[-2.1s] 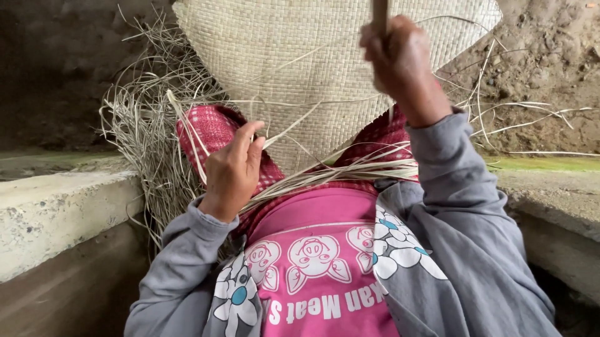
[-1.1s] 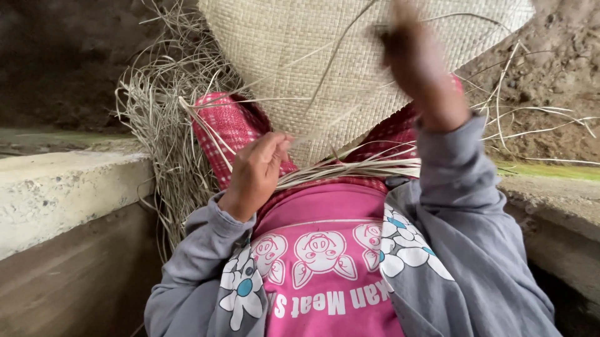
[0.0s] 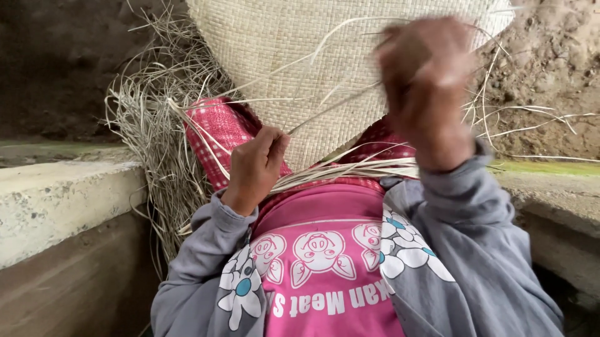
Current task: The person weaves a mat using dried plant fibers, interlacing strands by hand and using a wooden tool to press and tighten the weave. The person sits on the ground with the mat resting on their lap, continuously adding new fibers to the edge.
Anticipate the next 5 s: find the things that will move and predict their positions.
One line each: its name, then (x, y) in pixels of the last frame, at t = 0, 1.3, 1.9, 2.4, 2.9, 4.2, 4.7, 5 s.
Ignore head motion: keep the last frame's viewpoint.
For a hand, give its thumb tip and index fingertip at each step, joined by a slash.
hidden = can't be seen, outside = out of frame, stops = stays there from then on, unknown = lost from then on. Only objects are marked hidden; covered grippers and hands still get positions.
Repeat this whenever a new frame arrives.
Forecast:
flat wooden stick tool: (403, 61) (446, 8) (336, 82) (449, 19) (325, 63) (267, 149) (362, 41) (355, 61)
long pale fiber strips: (323, 112) (298, 122) (287, 134) (287, 129) (274, 140) (259, 115) (259, 147) (249, 153)
left hand: (288, 141)/(281, 147) (239, 169)/(248, 178) (256, 165)/(264, 171) (239, 183)/(235, 188) (238, 184)/(243, 197) (268, 161)/(268, 180) (255, 181)/(257, 192) (238, 191)/(242, 201)
right hand: (375, 99)/(386, 108) outside/(443, 19) (324, 60)/(331, 89) outside/(429, 14) (315, 53)/(327, 91) (265, 153)/(278, 142) (357, 33)/(366, 64) unknown

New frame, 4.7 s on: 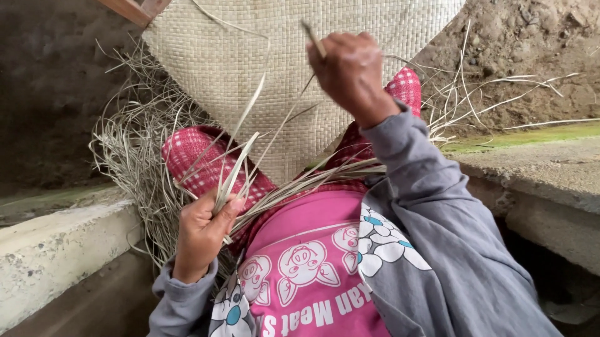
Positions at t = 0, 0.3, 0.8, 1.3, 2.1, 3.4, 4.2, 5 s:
flat wooden stick tool: (320, 49) (315, 70) (306, 111) (279, 145) hidden hidden (336, 30) (246, 147)
long pale fiber strips: (236, 168) (228, 176) (230, 161) (236, 157) (226, 164) (220, 164) (208, 166) (258, 171)
left hand: (237, 203)/(241, 213) (223, 215)/(228, 224) (233, 175)/(242, 180) (242, 173)/(255, 175) (230, 194)/(242, 193) (222, 200)/(227, 196) (196, 200)/(205, 203) (274, 176)/(271, 165)

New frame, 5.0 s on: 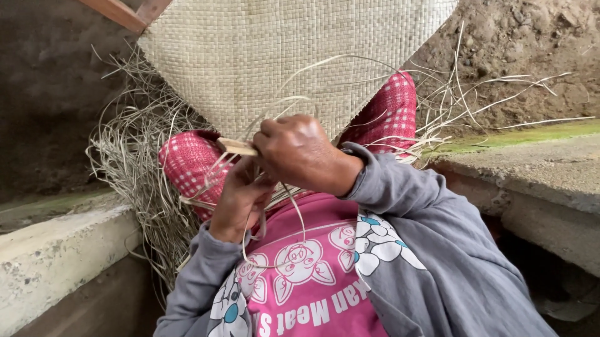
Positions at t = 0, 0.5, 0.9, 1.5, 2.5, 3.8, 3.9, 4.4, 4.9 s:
flat wooden stick tool: (246, 149) (260, 126) (279, 112) (300, 108) (501, 22) (512, 33) (479, 50) (324, 125) (421, 67)
long pale fiber strips: (258, 173) (271, 157) (277, 154) (279, 135) (223, 149) (227, 158) (231, 157) (247, 152) (220, 140)
left hand: (274, 177)/(271, 167) (301, 165)/(295, 151) (303, 161)/(294, 149) (287, 152)/(293, 158) (234, 178)/(243, 184) (237, 191)/(242, 197) (242, 186)/(245, 192) (250, 183)/(256, 186) (236, 167)/(246, 170)
right hand: (254, 155)/(264, 147) (268, 133)/(280, 124) (277, 115)/(293, 124) (289, 106)/(307, 116) (438, 27)/(435, 38) (538, 0)/(510, 14) (493, 22)/(467, 42) (321, 138)/(314, 140) (388, 71)/(390, 72)

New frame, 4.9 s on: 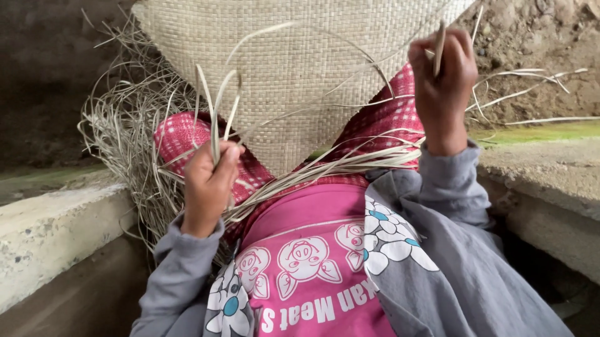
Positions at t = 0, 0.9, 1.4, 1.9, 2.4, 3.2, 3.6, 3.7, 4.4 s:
flat wooden stick tool: (439, 51) (359, 89) (339, 97) (340, 98) (364, 85) (332, 137) (334, 138) (343, 135) (546, 51)
long pale fiber strips: (219, 122) (293, 74) (298, 74) (307, 76) (314, 91) (284, 92) (283, 102) (285, 102) (253, 126)
left hand: (236, 152)/(246, 155) (303, 120)/(298, 105) (311, 102)/(311, 105) (313, 108)/(315, 116) (315, 123)/(305, 139) (298, 121)/(302, 127) (303, 129)/(306, 134) (305, 132)/(308, 138) (254, 156)/(258, 170)
right hand: (402, 54)/(405, 56) (325, 89)/(340, 95) (318, 90)/(312, 90) (319, 94)/(317, 96) (355, 70)/(354, 71) (312, 133)/(299, 120) (309, 121)/(311, 124) (318, 114)/(320, 119) (563, 27)/(539, 28)

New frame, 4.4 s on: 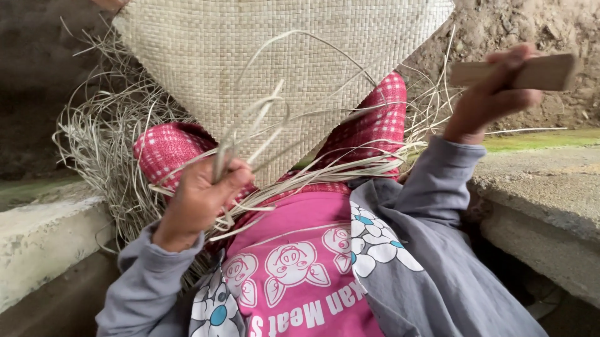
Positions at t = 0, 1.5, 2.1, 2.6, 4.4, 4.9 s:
flat wooden stick tool: (513, 73) (288, 126) (394, 94) (467, 71) hidden (277, 60)
long pale fiber strips: (239, 140) (137, 129) (175, 138) (182, 138) hidden hidden
long pale fiber strips: hidden hidden hidden hidden (276, 119) (283, 154)
left hand: (240, 171)/(245, 185) (84, 151)/(107, 150) (276, 179)/(279, 160) (154, 150)/(152, 140) (229, 195)/(229, 200) (245, 157)/(242, 159)
right hand: (527, 53)/(506, 53) (268, 147)/(259, 133) unknown

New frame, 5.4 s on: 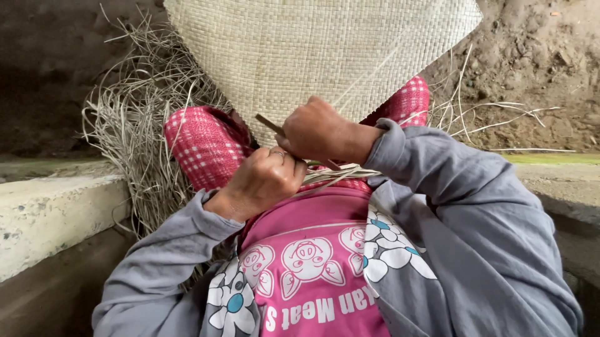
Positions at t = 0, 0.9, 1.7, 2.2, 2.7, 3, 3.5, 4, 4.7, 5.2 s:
flat wooden stick tool: (295, 140) (337, 71) (313, 120) (301, 144) (329, 74) (378, 40) (326, 105) (354, 59) (332, 67) hidden
long pale fiber strips: (347, 98) (286, 114) (326, 100) (323, 141) (301, 136) (290, 123) (315, 113) (320, 95) (314, 120) (317, 111)
left hand: (293, 160)/(290, 166) (265, 148)/(264, 149) (261, 173)/(256, 176) (279, 155)/(279, 163) (265, 184)/(262, 187) (195, 202)/(195, 207) (309, 116)/(312, 113) (299, 119)/(296, 129) (302, 139)/(301, 147) (277, 139)/(285, 153)
right hand: (281, 138)/(303, 143) (308, 74)/(313, 93) outside/(430, 3) (281, 140)/(298, 155) (323, 70)/(341, 94) (367, 26)/(379, 53) (306, 98)/(330, 115) (339, 35)/(354, 71) (325, 60)/(343, 81) (404, 17)/(402, 25)

